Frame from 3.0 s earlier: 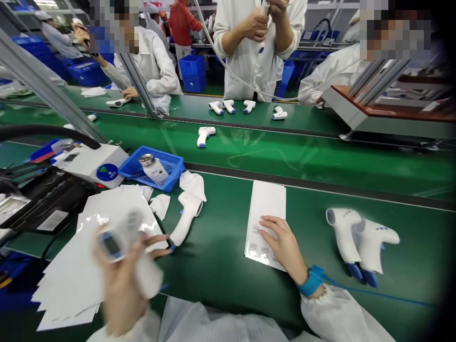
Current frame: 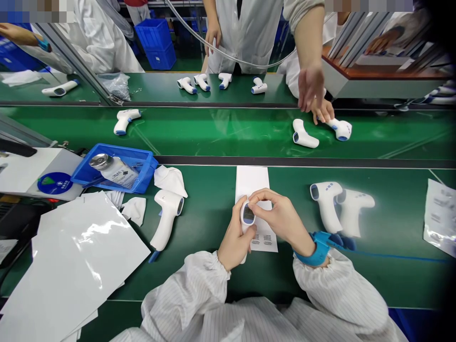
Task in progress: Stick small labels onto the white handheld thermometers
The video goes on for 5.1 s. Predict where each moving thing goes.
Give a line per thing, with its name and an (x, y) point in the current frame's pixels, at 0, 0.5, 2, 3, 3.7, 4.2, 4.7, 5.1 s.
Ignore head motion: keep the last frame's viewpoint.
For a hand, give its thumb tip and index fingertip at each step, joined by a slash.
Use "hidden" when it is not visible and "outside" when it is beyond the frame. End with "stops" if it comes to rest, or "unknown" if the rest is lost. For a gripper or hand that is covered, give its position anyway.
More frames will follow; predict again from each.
white handheld thermometer: (247, 220) (246, 220) (218, 131) (171, 119) stops
white handheld thermometer: (304, 137) (304, 137) (304, 137) (204, 180) (82, 245) (214, 221) (236, 222) (239, 221)
white handheld thermometer: (340, 128) (340, 128) (340, 128) (340, 128) (313, 180) (302, 200) stops
left hand: (254, 225)/(245, 197) (245, 218)/(242, 197) (218, 205)/(214, 184) (221, 194)/(209, 163) (166, 210)/(145, 182) (231, 214)/(216, 191) (247, 219)/(236, 197) (250, 219)/(239, 194)
right hand: (251, 204)/(251, 207) (251, 204)/(251, 207) (218, 145)/(222, 135) (246, 154)/(246, 138) unknown

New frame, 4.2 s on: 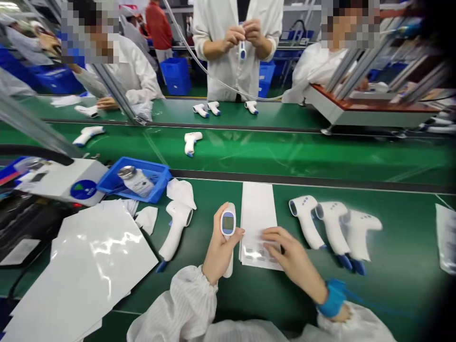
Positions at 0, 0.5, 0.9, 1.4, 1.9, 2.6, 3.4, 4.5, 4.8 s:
white handheld thermometer: (228, 228) (244, 233) (247, 231) (249, 234) (250, 235) (250, 235) (248, 232) (240, 224) (244, 227)
small clear printed label: hidden hidden (273, 255) (252, 229) (253, 231) (252, 230) (251, 231) hidden hidden
left hand: (240, 226)/(226, 203) (254, 232)/(244, 211) (257, 232)/(247, 208) (255, 242)/(247, 210) (256, 241)/(248, 210) (250, 234)/(245, 211) (250, 235)/(245, 211) (237, 217)/(237, 206) (252, 240)/(243, 206)
right hand: (269, 240)/(262, 237) (251, 247)/(249, 250) (258, 258)/(261, 263) (256, 223)/(256, 226) (256, 222)/(256, 225) (256, 222)/(256, 225) (255, 222)/(256, 224) (250, 220)/(255, 217) (244, 222)/(243, 212)

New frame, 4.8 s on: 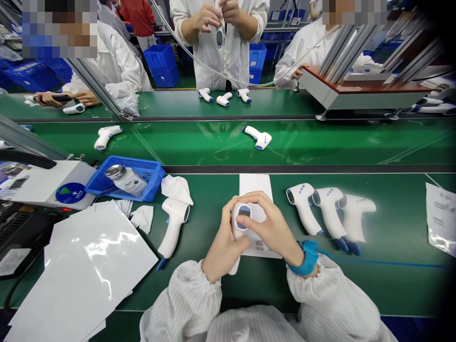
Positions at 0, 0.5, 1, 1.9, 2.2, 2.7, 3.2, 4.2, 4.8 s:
white handheld thermometer: (241, 220) (233, 197) (272, 127) (254, 129) stops
white handheld thermometer: (259, 138) (259, 138) (259, 138) (218, 210) (221, 215) (247, 228) (244, 226) stops
small clear printed label: hidden hidden hidden hidden hidden hidden (268, 267) (245, 221) (245, 221)
left hand: (250, 232)/(239, 199) (248, 235)/(222, 188) (230, 234)/(234, 211) (231, 207)/(211, 182) (235, 210)/(216, 186) (252, 227)/(242, 206) (253, 225)/(242, 203) (250, 231)/(239, 201) (250, 231)/(239, 202)
right hand: (241, 215)/(239, 205) (233, 215)/(229, 205) (256, 137)/(263, 131) (227, 201)/(215, 184) (255, 225)/(249, 221) (264, 239)/(258, 241) (262, 264)/(266, 269) (247, 213)/(248, 216) (247, 213)/(248, 215)

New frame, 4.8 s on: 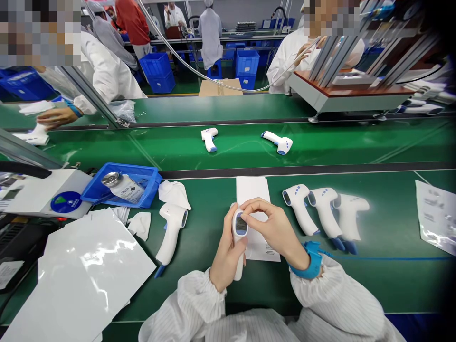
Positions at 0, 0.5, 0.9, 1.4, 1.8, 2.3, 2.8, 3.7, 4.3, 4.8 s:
white handheld thermometer: (239, 230) (240, 230) (240, 230) (241, 231) (239, 230) (231, 218) (232, 231) (232, 234) (197, 227) (212, 221)
white handheld thermometer: (279, 143) (279, 143) (279, 143) (279, 143) (279, 143) (279, 143) (279, 143) (279, 143) (200, 142) (219, 187)
small clear printed label: (242, 224) (242, 224) (241, 224) (241, 224) (239, 227) (234, 222) (230, 222) (229, 224) (169, 218) (180, 211)
left hand: (247, 234)/(236, 205) (240, 227)/(235, 206) (239, 227)/(235, 206) (240, 229)/(235, 206) (239, 227)/(239, 210) (228, 217)/(228, 208) (225, 214)/(226, 206) (238, 242)/(226, 204) (170, 224)/(156, 201) (185, 241)/(172, 190)
right hand: (244, 216)/(245, 218) (244, 216)/(245, 218) (243, 215)/(245, 219) (243, 216)/(244, 219) (240, 218)/(242, 215) (238, 216)/(241, 218) (237, 217)/(243, 211) (230, 224)/(225, 211) (199, 153)/(212, 141) (228, 194)/(216, 176)

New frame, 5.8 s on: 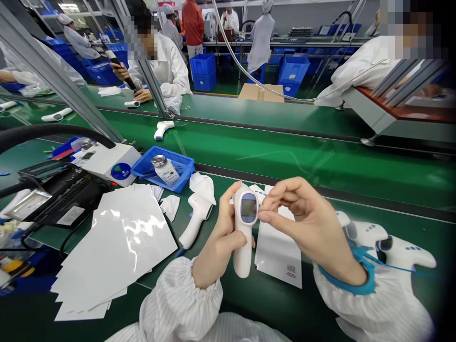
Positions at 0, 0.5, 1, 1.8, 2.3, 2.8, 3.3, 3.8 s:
white handheld thermometer: (245, 220) (247, 223) (247, 223) (250, 225) (250, 225) (251, 224) (238, 201) (235, 200)
left hand: (248, 238)/(239, 185) (251, 241)/(243, 186) (253, 235)/(242, 186) (251, 224)/(243, 189) (252, 226)/(244, 190) (253, 226)/(246, 190) (244, 211)/(238, 190) (243, 210)/(237, 189)
right hand: (257, 214)/(268, 200) (256, 211)/(265, 199) (253, 212)/(264, 199) (257, 204)/(266, 191) (259, 205)/(269, 192) (260, 206)/(269, 193) (257, 209)/(268, 195) (252, 213)/(259, 214)

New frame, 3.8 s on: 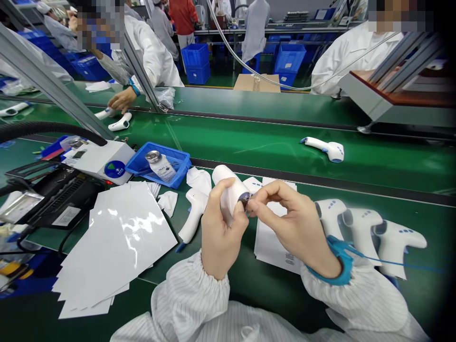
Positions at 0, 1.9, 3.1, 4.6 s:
white handheld thermometer: (231, 192) (231, 126) stops
white handheld thermometer: (326, 148) (281, 139) (274, 236) (127, 231)
white wiping cloth: (199, 180) (199, 180) (199, 180) (155, 160)
left hand: (239, 202)/(232, 181) (226, 190)/(225, 182) (285, 235)/(269, 210) (154, 220)/(134, 205)
right hand: (248, 204)/(256, 205) (282, 142)/(283, 134) (298, 266)/(296, 274) (151, 157)/(154, 161)

